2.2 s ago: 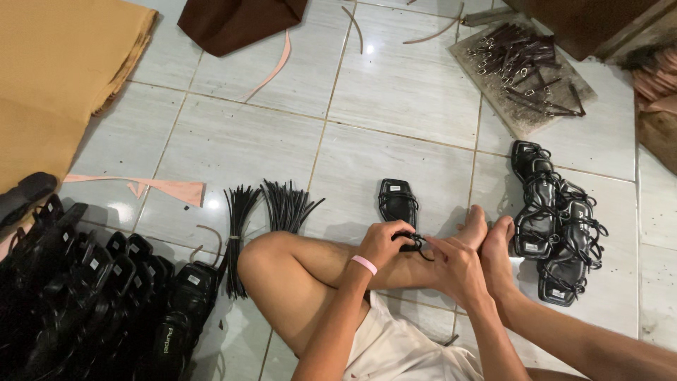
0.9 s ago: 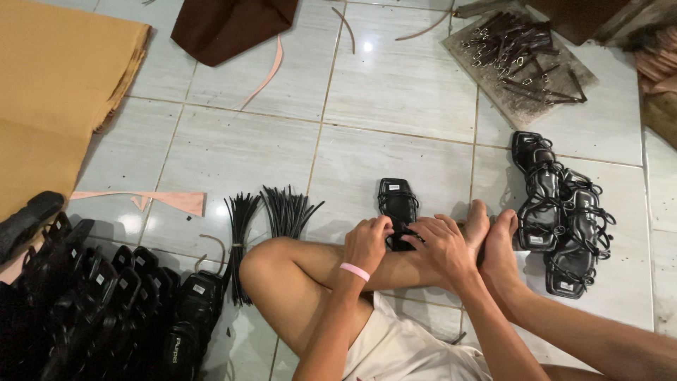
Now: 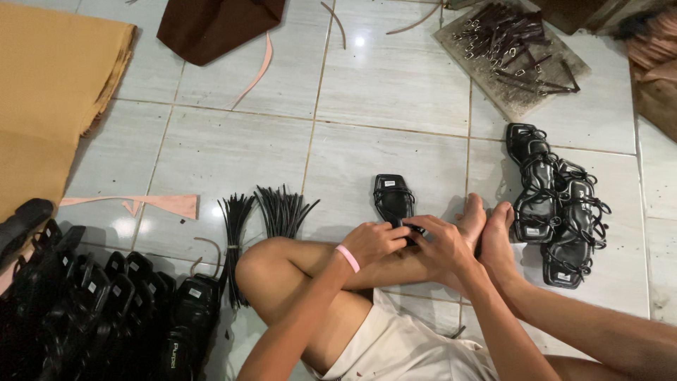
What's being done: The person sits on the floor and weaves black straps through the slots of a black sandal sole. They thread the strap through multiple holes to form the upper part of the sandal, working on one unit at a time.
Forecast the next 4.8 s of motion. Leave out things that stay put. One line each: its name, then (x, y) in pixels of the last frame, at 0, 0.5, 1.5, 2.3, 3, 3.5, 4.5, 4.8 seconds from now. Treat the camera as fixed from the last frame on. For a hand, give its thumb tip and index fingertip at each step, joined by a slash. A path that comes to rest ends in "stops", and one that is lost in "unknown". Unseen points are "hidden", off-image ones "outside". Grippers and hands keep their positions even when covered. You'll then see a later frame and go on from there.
left hand: (392, 243)/(396, 244) (392, 233)/(399, 228) (400, 229)/(401, 229) (391, 231)/(399, 228) (392, 231)/(396, 221) (400, 229)/(400, 221) (398, 243)/(409, 235) (396, 240)/(409, 232)

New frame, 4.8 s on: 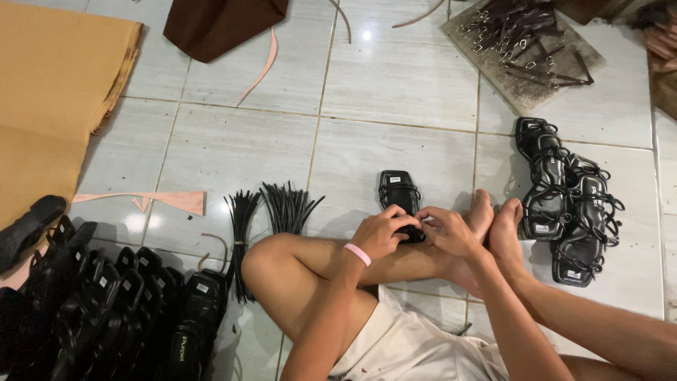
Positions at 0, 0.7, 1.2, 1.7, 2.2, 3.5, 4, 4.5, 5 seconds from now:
left hand: (404, 236)/(416, 227) (409, 239)/(419, 228) (409, 240)/(420, 228) (404, 237)/(412, 211) (409, 245)/(413, 229) (408, 244)/(412, 217) (405, 242)/(406, 217) (402, 228)/(400, 226) (398, 227)/(396, 227)
right hand: (422, 227)/(417, 217) (425, 226)/(420, 216) (428, 221)/(423, 215) (423, 226)/(415, 217) (420, 228)/(415, 224) (419, 226)/(415, 216) (417, 232)/(420, 227) (407, 237)/(407, 224) (405, 234)/(408, 227)

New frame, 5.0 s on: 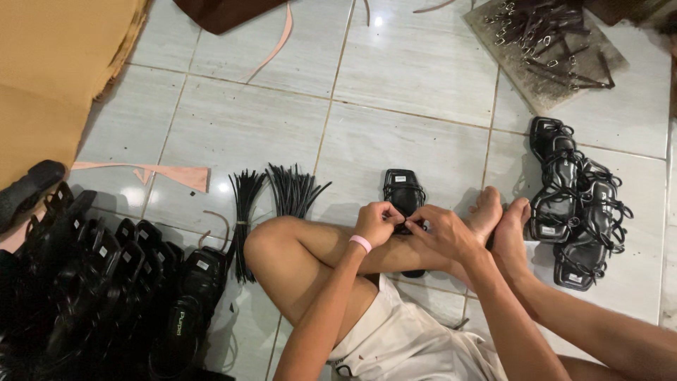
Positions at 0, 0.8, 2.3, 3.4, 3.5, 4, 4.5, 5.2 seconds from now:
left hand: (401, 218)/(399, 218) (409, 213)/(401, 217) (407, 214)/(401, 216) (415, 230)/(412, 215) (412, 230)/(415, 217) (411, 226)/(416, 222) (415, 218)/(411, 218) (414, 215)/(403, 222)
right hand: (409, 226)/(412, 219) (411, 226)/(412, 218) (420, 238)/(425, 222) (424, 240)/(422, 232) (424, 238)/(422, 231) (428, 243)/(422, 237) (425, 240)/(421, 229) (410, 230)/(415, 222)

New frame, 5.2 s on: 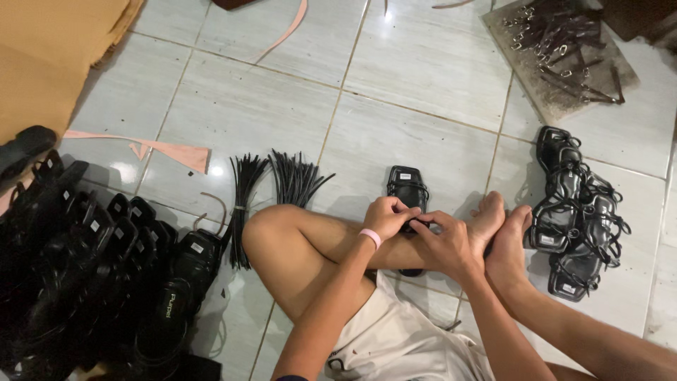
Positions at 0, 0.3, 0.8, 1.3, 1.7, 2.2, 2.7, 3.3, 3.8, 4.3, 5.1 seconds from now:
left hand: (419, 210)/(406, 215) (418, 212)/(405, 218) (421, 225)/(419, 212) (424, 224)/(423, 218) (417, 224)/(418, 219) (408, 229)/(419, 204) (412, 233)/(423, 205) (430, 222)/(422, 215) (429, 223)/(421, 219) (414, 201)/(417, 202) (429, 220)/(418, 225)
right hand: (415, 224)/(420, 217) (417, 232)/(415, 220) (428, 233)/(430, 224) (432, 232)/(431, 227) (431, 234)/(428, 225) (440, 221)/(431, 212) (433, 225)/(426, 216) (434, 220)/(430, 216) (434, 216)/(431, 214) (435, 222)/(428, 207) (434, 221)/(427, 219)

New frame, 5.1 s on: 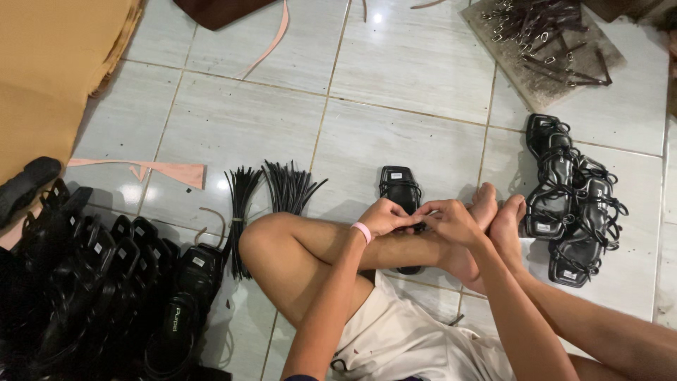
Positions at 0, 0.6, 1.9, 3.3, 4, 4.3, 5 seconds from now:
black sandal: (401, 199) (402, 201) (401, 194) (411, 210) hidden hidden hidden
left hand: (420, 219)/(410, 225) (415, 221)/(413, 222) (412, 217)/(416, 212) (326, 126)/(328, 122) (518, 167)/(520, 164) (552, 211)/(551, 203) (555, 229)/(555, 214)
right hand: (425, 220)/(419, 218) (434, 213)/(428, 202) (428, 223)/(426, 222) (487, 197)/(491, 189) (507, 226)/(510, 219) (563, 212)/(525, 210) (590, 221)/(563, 222)

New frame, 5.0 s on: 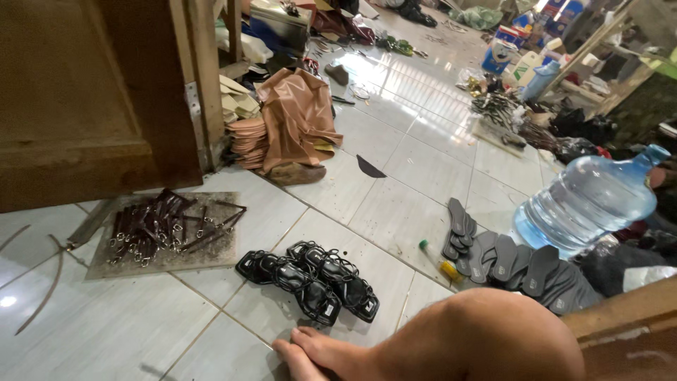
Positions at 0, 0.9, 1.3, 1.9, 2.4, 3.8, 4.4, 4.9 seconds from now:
left hand: (295, 339)/(284, 328) outside outside outside outside outside outside outside
right hand: (293, 332)/(291, 335) outside outside outside outside outside outside outside

